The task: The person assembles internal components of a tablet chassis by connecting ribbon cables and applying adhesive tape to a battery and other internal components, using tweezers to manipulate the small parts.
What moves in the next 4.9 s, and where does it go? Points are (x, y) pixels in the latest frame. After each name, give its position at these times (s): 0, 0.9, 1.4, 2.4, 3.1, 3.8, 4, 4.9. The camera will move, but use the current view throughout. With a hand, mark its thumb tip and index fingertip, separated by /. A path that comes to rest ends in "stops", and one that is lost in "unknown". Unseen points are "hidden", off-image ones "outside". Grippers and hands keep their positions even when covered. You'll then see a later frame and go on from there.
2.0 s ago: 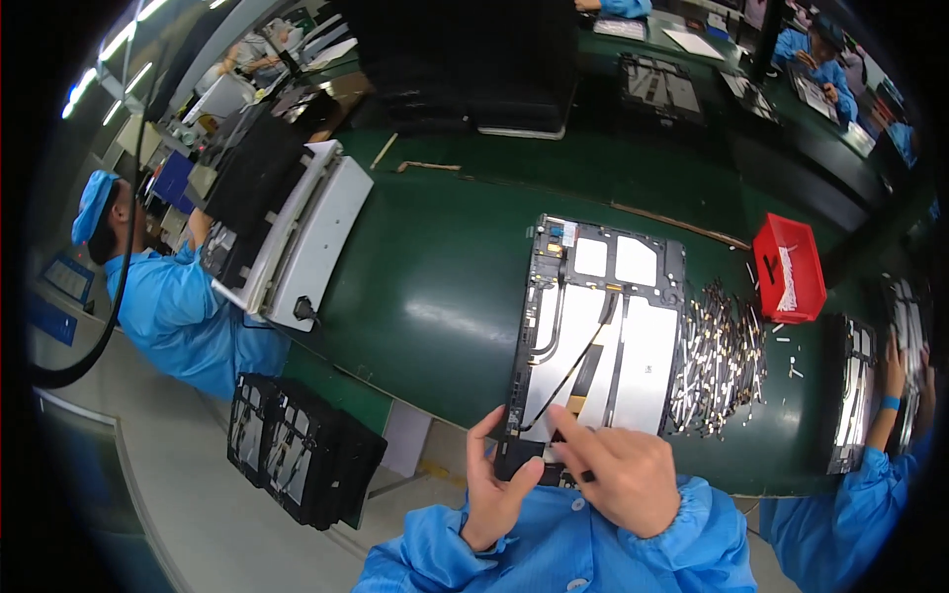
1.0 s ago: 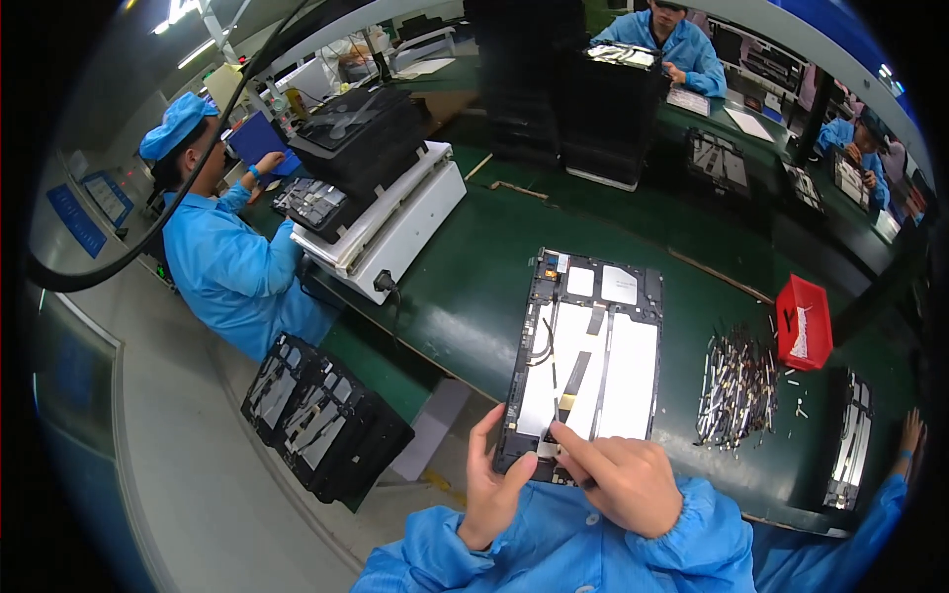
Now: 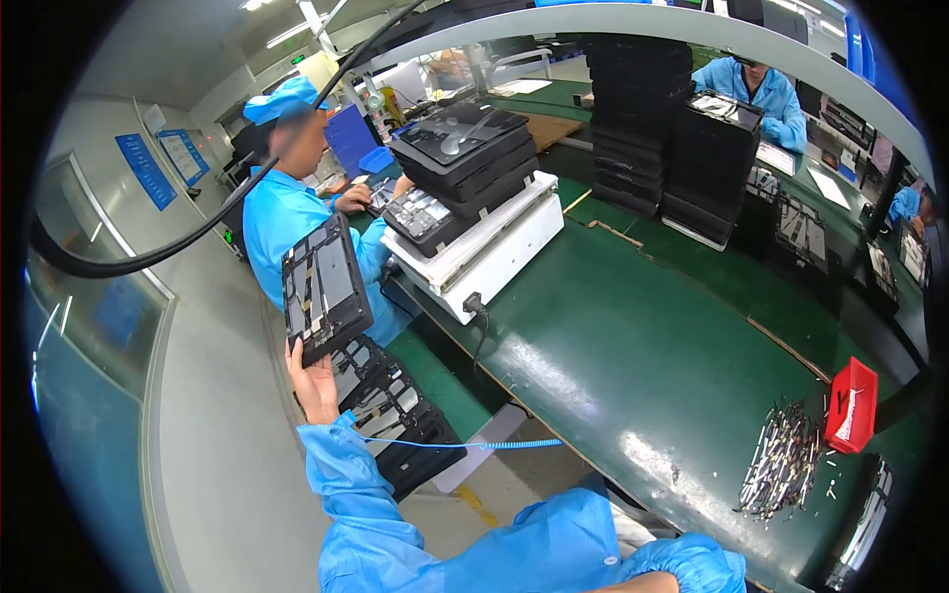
black tablet chassis with silver panels: (325, 288) (350, 379) (359, 364) (360, 373) (360, 373) hidden hidden hidden
black tablet chassis with silver panels: (864, 522) (864, 522) (864, 522) hidden hidden (677, 424) (679, 427) (696, 424)
thin black ribbon cable: (310, 292) (342, 384) hidden hidden hidden hidden hidden hidden
left hand: (296, 342)/(290, 331) (343, 420)/(323, 411) (352, 391)/(338, 380) unknown

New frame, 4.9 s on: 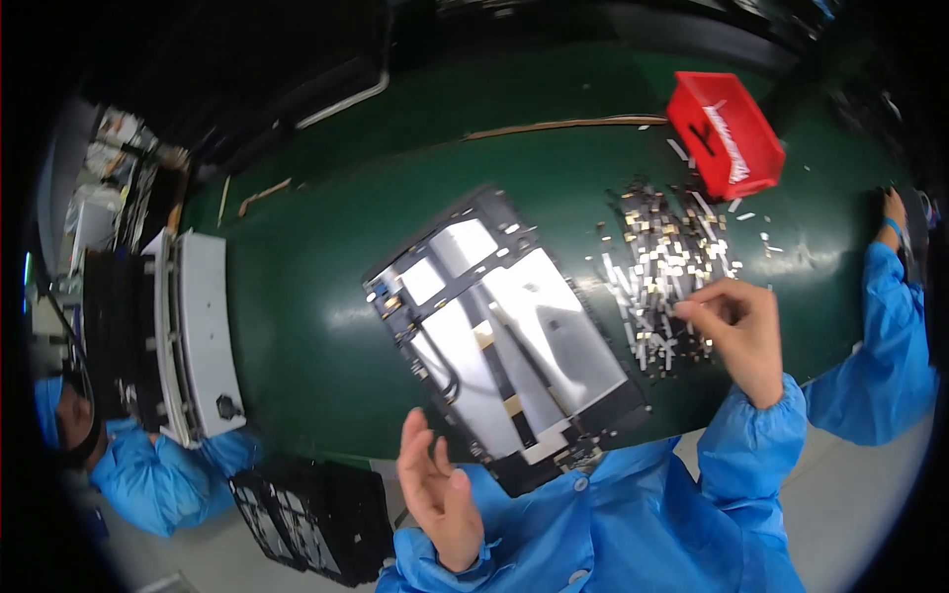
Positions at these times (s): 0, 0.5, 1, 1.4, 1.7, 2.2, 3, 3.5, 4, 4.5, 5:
thin black ribbon cable: (709, 302) (628, 462) (555, 443) (566, 416) (545, 393) (522, 376) (484, 379) (491, 471) (495, 485) (488, 529) (443, 498)
small black pry tool: hidden (636, 486) (580, 457) (569, 448) (537, 455) (532, 456) (523, 459) (511, 474) (532, 505) hidden hidden
left hand: (457, 475)/(417, 427) (553, 508)/(546, 498) (493, 515)/(494, 474) (481, 516)/(496, 464) (484, 521)/(494, 466) (473, 492)/(501, 487) (491, 467)/(480, 452) (495, 459)/(484, 450) (500, 497)/(498, 479) (507, 495)/(503, 474) (490, 463)/(473, 460)
right hand: (685, 309)/(691, 310) (564, 508)/(569, 489) (533, 459)/(531, 446) (525, 444)/(527, 433) (519, 464)/(517, 449) (523, 459)/(517, 443) (514, 459)/(510, 445) (506, 481)/(491, 461) (499, 499)/(489, 480) (536, 518)/(501, 507) (721, 193)/(718, 156)

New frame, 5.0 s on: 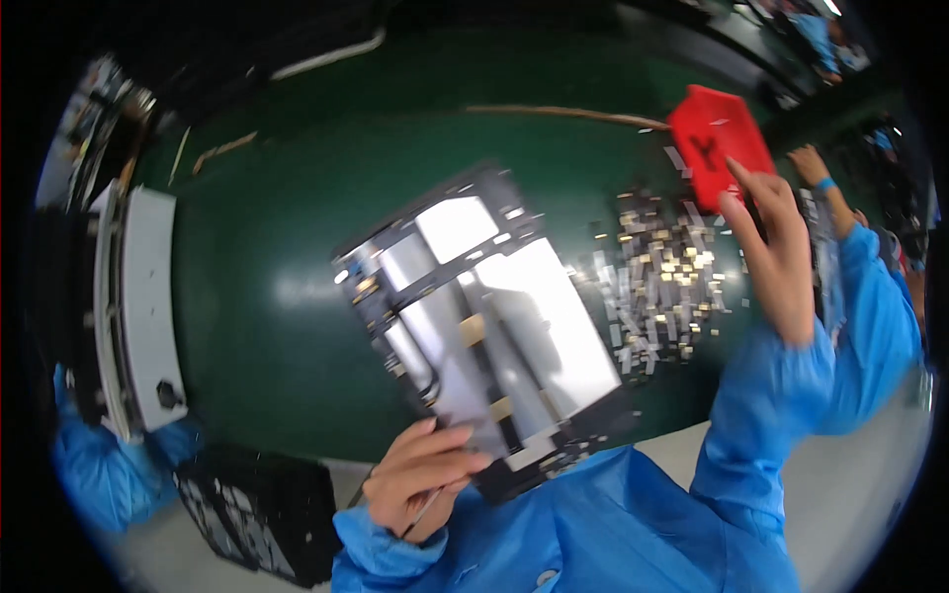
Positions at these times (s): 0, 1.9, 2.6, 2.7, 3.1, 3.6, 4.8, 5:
black tablet chassis with silver panels: (482, 335) (482, 335) (482, 335) (482, 335) (482, 335) (482, 335) outside outside
thin black ribbon cable: (424, 508) (450, 398) (451, 365) (449, 353) (444, 364) (464, 369) outside outside
left hand: (473, 468)/(457, 466) (479, 390)/(474, 380) (479, 391)/(463, 378) (481, 390)/(458, 366) (480, 453)/(461, 362) (474, 392)/(431, 319) (362, 359)/(352, 296) (357, 362)/(353, 300)
right hand: (729, 207)/(728, 172) (528, 474)/(501, 456) (522, 471)/(505, 459) (522, 470)/(505, 460) (517, 491)/(504, 458) (512, 519)/(505, 454) outside (570, 2)/(586, 4)

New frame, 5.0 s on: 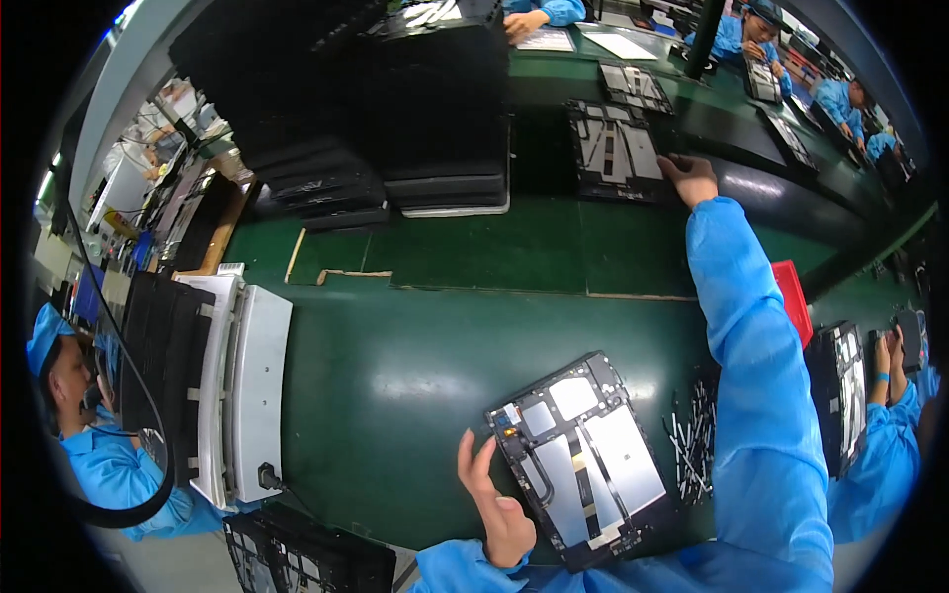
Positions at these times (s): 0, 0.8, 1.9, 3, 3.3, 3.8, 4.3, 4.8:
black tablet chassis with silver panels: (618, 147) (651, 182) stops
thin black ribbon cable: (599, 147) (634, 175) hidden hidden hidden hidden hidden hidden
thin black ribbon cable: hidden hidden (617, 502) (576, 483) (567, 485) (536, 587) (566, 561) (562, 585)
small black pry tool: hidden hidden (607, 541) (581, 538) (577, 538) (580, 553) (602, 558) hidden
left hand: (505, 492)/(490, 440) (529, 515)/(499, 479) (548, 576)/(562, 562) (553, 542)/(552, 532) (556, 540)/(555, 531) (540, 555)/(527, 541) (555, 566)/(557, 550) (566, 553)/(570, 551)
right hand: (660, 160)/(670, 158) (698, 488)/(709, 478) (590, 538)/(595, 531) (585, 541)/(581, 529) (583, 539)/(581, 529) (568, 558)/(565, 544) (587, 559)/(569, 549) (793, 403)/(792, 394)

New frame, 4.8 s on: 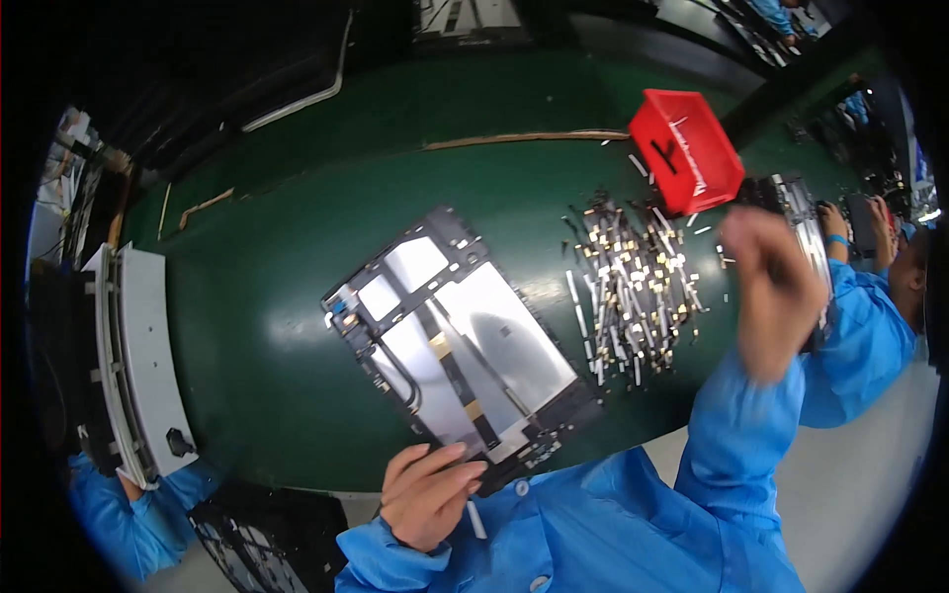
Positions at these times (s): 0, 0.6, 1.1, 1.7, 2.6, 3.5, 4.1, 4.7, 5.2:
black tablet chassis with silver panels: (457, 350) (457, 350) (457, 350) (457, 350) (457, 350) (457, 350) (466, 352) (469, 117) (481, 0)
thin black ribbon cable: (474, 516) (465, 430) (464, 434) (467, 420) (464, 411) (456, 380) (448, 380) (421, 123) (458, 5)
left hand: (471, 473)/(472, 470) (457, 429)/(445, 413) (456, 430)/(441, 415) (454, 402)/(448, 389) (457, 403)/(452, 390) (463, 403)/(442, 350) (425, 427)/(362, 386) (452, 405)/(386, 352) (471, 393)/(430, 347)
right hand: (730, 241)/(725, 226) (522, 456)/(508, 446) (506, 460)/(485, 441) (508, 464)/(485, 446) (503, 461)/(489, 447) (493, 478)/(483, 427) (556, 363)/(571, 300) (582, 116)/(576, 79) (531, 2)/outside

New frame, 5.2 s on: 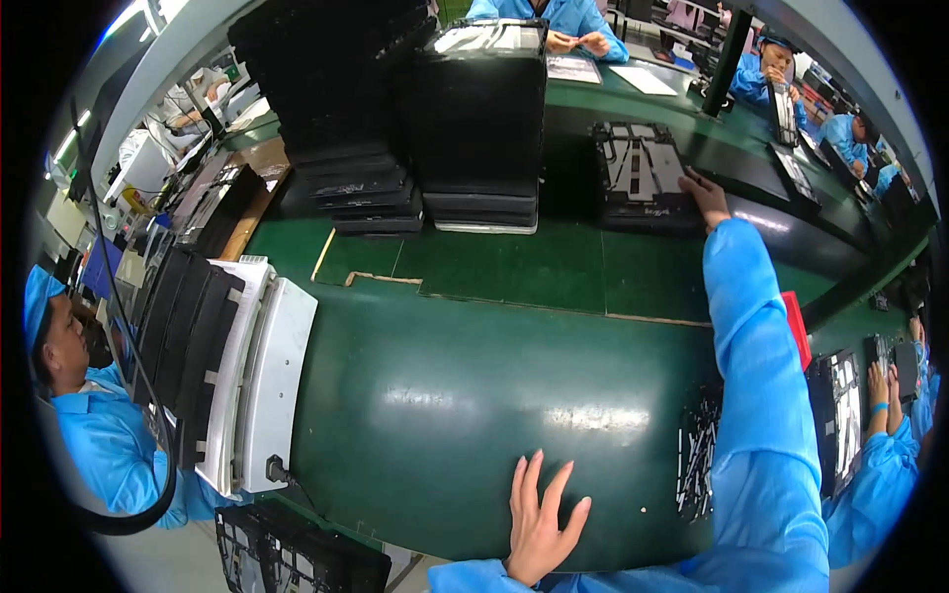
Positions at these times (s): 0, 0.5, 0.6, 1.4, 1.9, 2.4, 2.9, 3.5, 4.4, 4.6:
black tablet chassis with silver panels: (642, 166) (656, 180) (656, 180) (656, 180) (656, 180) (656, 180) (656, 180) (656, 180) hidden hidden
stack of tablet chassis: (836, 421) (836, 421) (836, 421) (816, 412) (803, 445) (708, 492) (580, 481) (586, 478) (602, 486) (602, 486)
thin black ribbon cable: hidden hidden hidden hidden hidden hidden hidden (723, 464) outside (609, 566)
left hand: (589, 504)/(570, 466) (586, 502)/(580, 471) (583, 500)/(580, 475) (768, 516)/(773, 492) (796, 455)/(785, 427) outside/(630, 538) (491, 550)/(512, 512) (497, 559)/(507, 511) outside outside/(558, 583)
right hand: (680, 177)/(682, 168) (711, 173)/(712, 181) (760, 169)/(741, 176) (853, 433)/(841, 435) (828, 472)/(821, 456) (784, 506)/(765, 479) (688, 473)/(678, 453) (726, 469)/(729, 465) outside (615, 569)/(620, 558)

